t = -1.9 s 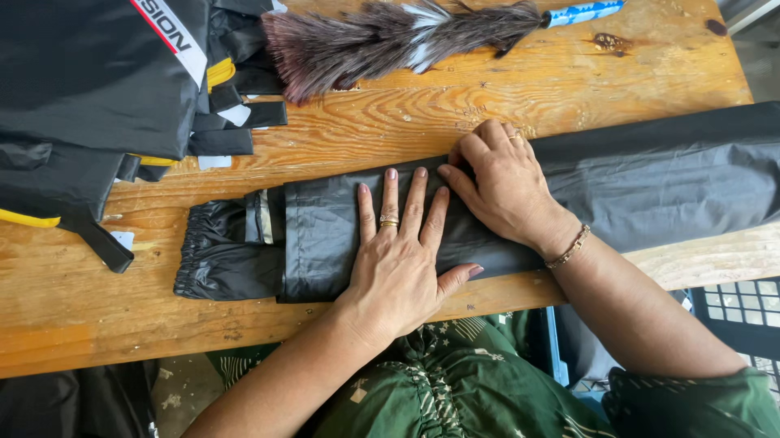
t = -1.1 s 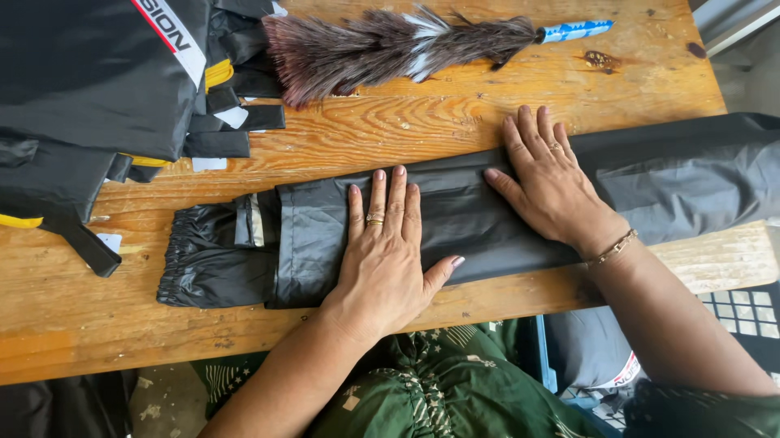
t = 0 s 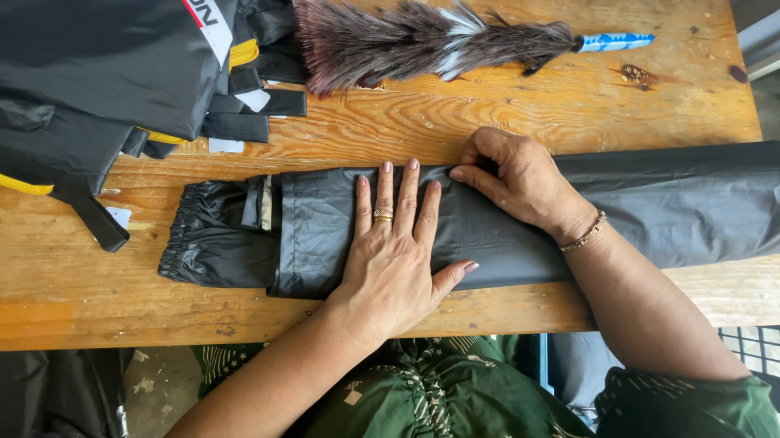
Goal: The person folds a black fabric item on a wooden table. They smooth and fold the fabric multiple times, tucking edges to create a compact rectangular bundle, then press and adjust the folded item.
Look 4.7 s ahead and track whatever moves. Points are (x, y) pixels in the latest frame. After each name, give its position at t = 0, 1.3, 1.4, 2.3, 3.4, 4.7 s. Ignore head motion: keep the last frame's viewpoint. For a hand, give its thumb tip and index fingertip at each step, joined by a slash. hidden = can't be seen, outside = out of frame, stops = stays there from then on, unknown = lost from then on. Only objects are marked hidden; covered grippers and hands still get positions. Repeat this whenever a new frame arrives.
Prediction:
left hand: (474, 265)/(435, 182) (430, 164)/(407, 160) (427, 158)/(412, 152) (432, 162)/(417, 156) (424, 156)/(415, 158) (414, 160)/(411, 160)
right hand: (455, 170)/(474, 171) (473, 128)/(496, 151) (472, 128)/(497, 153) (422, 222)/(446, 142) (413, 242)/(431, 162) (441, 238)/(465, 159)

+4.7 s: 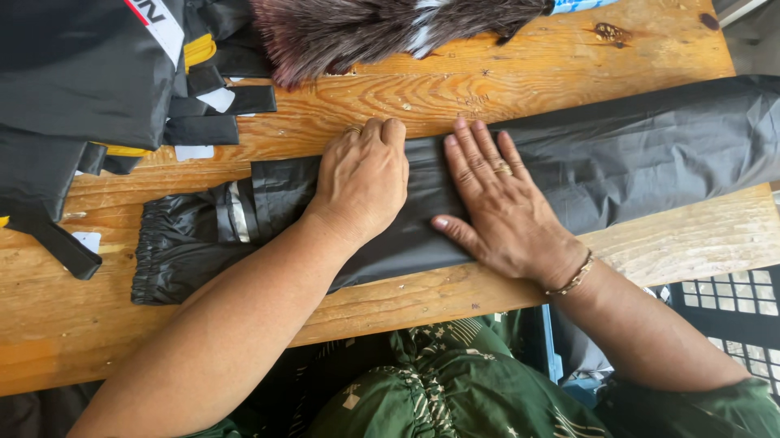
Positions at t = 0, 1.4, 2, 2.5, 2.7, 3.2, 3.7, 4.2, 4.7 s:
black fabric rain garment: (463, 197) (471, 195) (471, 198) (477, 194) (481, 194) (480, 192) (482, 188) (476, 188) (485, 177)
left hand: (394, 145)/(391, 146) (394, 147)/(391, 142) (399, 144)/(379, 148) (316, 183)/(303, 165) (318, 185)/(290, 153) (307, 173)/(317, 133) (274, 104)/(308, 65) (357, 122)/(379, 95) (369, 93)/(364, 106)
right hand: (431, 223)/(446, 138) (408, 274)/(416, 183) (378, 268)/(395, 188) (362, 284)/(373, 210) (353, 288)/(364, 222) (356, 264)/(336, 230) (432, 239)/(419, 223) (367, 279)/(365, 225) (338, 291)/(346, 217)

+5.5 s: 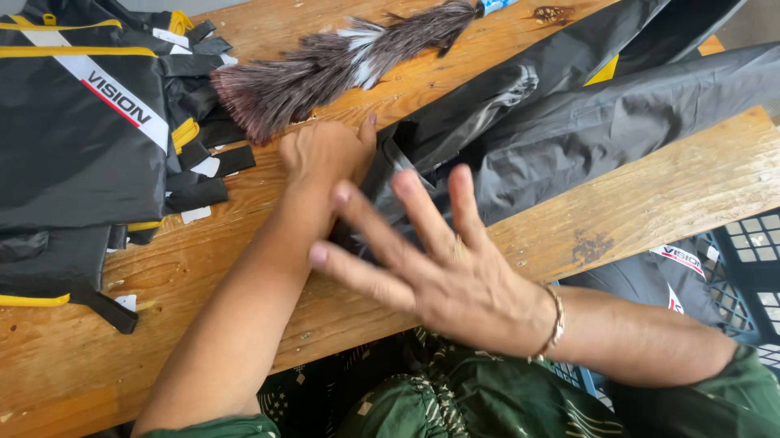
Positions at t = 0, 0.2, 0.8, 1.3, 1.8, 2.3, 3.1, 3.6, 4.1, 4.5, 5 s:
black fabric rain garment: (512, 152) (512, 148) (496, 141) (512, 142) (523, 144) (502, 145) (491, 148) (485, 139) (472, 140) (471, 148) (512, 131)
left hand: (372, 112)/(346, 155) (376, 115)/(351, 145) (409, 255)/(366, 132) (358, 206)/(371, 169) (383, 242)/(366, 165) (346, 218)/(308, 165) (318, 211)/(289, 171) (326, 217)/(284, 174) (322, 213)/(280, 175) (333, 212)/(282, 166) (408, 234)/(400, 177)
right hand: (411, 250)/(318, 252) (401, 185)/(382, 178) (419, 195)/(405, 182) (441, 199)/(431, 196) (431, 205)/(419, 196) (490, 203)/(461, 114) (484, 128)/(474, 127) (462, 128)/(459, 118) (467, 105)/(468, 108) (453, 105)/(460, 109) (458, 114)/(463, 109)

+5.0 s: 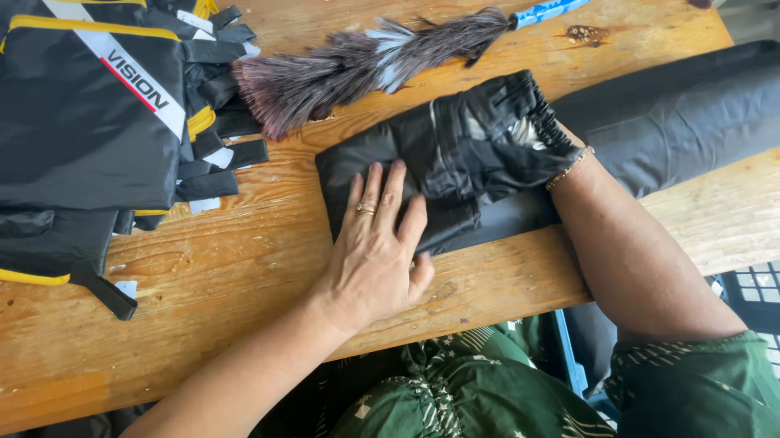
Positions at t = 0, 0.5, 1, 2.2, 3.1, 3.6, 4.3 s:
black fabric rain garment: (536, 158) (536, 167) (546, 169) (527, 183) (510, 187) (503, 192) (515, 197)
left hand: (422, 254)/(420, 196) (467, 217)/(389, 116) (485, 238)/(419, 131) (482, 246)/(417, 144) (421, 177)/(419, 139) (413, 179)/(398, 121) (422, 205)/(412, 151)
right hand: (481, 132)/(486, 128) (487, 173)/(487, 173) (473, 154)/(471, 155) (451, 160)/(452, 165) (425, 280)/(467, 265) (445, 281)/(427, 264) (422, 245)/(438, 172)

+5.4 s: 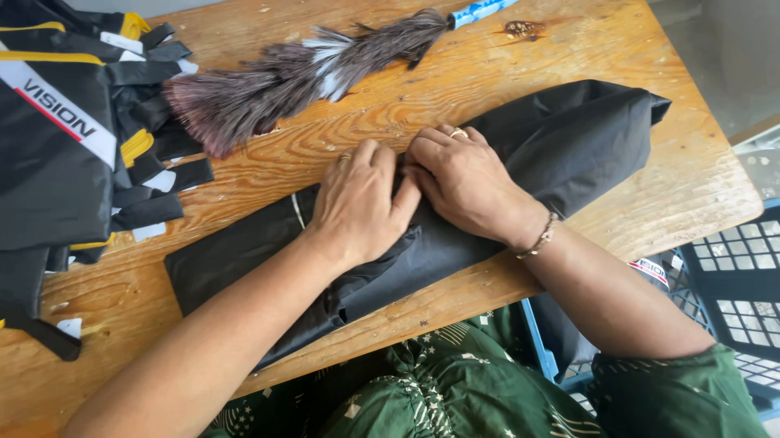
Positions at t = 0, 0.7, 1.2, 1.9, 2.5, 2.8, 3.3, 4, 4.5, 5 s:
black fabric rain garment: (420, 219) (391, 226) (386, 234) (385, 231) (386, 229) (380, 228) (386, 227) (394, 223) (381, 218) (354, 201)
left hand: (414, 182)/(391, 175) (366, 188)/(358, 185) (375, 176)/(365, 168) (395, 206)/(374, 197) (394, 201)/(374, 172) (411, 173)/(371, 205) (406, 191)/(368, 200) (399, 166)/(387, 167) (392, 161)/(378, 159) (363, 141)/(352, 151)
right hand: (413, 176)/(420, 170) (408, 175)/(419, 168) (407, 199)/(414, 181) (407, 205)/(419, 202) (399, 194)/(411, 181) (403, 189)/(418, 180) (411, 178)/(421, 172) (419, 157)/(433, 153) (409, 141)/(429, 143) (398, 153)/(404, 88)

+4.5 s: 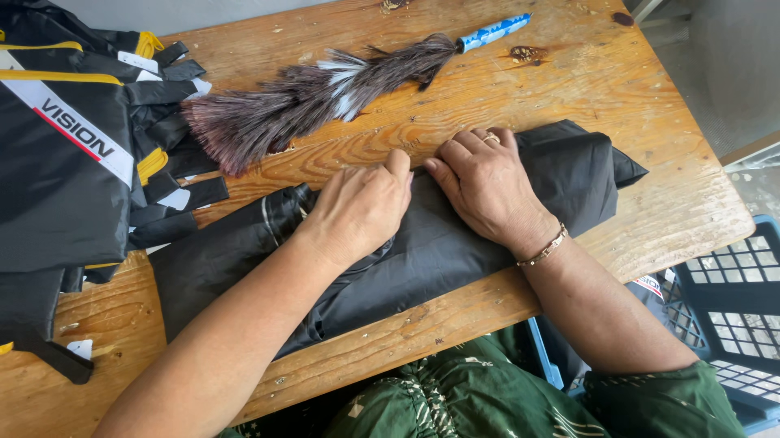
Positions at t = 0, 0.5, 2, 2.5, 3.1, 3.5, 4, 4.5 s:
black fabric rain garment: (396, 237) (369, 220) (375, 226) (376, 227) (375, 229) (374, 227) (377, 225) (381, 228)
left hand: (408, 182)/(394, 180) (379, 162)/(367, 171) (405, 184)/(368, 190) (394, 175)/(375, 177) (394, 174)/(376, 168) (373, 176)/(378, 179) (385, 167)/(377, 175) (329, 144)/(326, 127)
right hand: (426, 164)/(443, 165) (414, 175)/(420, 112) (464, 114)/(496, 125) (394, 206)/(400, 134) (394, 199)/(415, 120) (372, 231)/(384, 153) stops

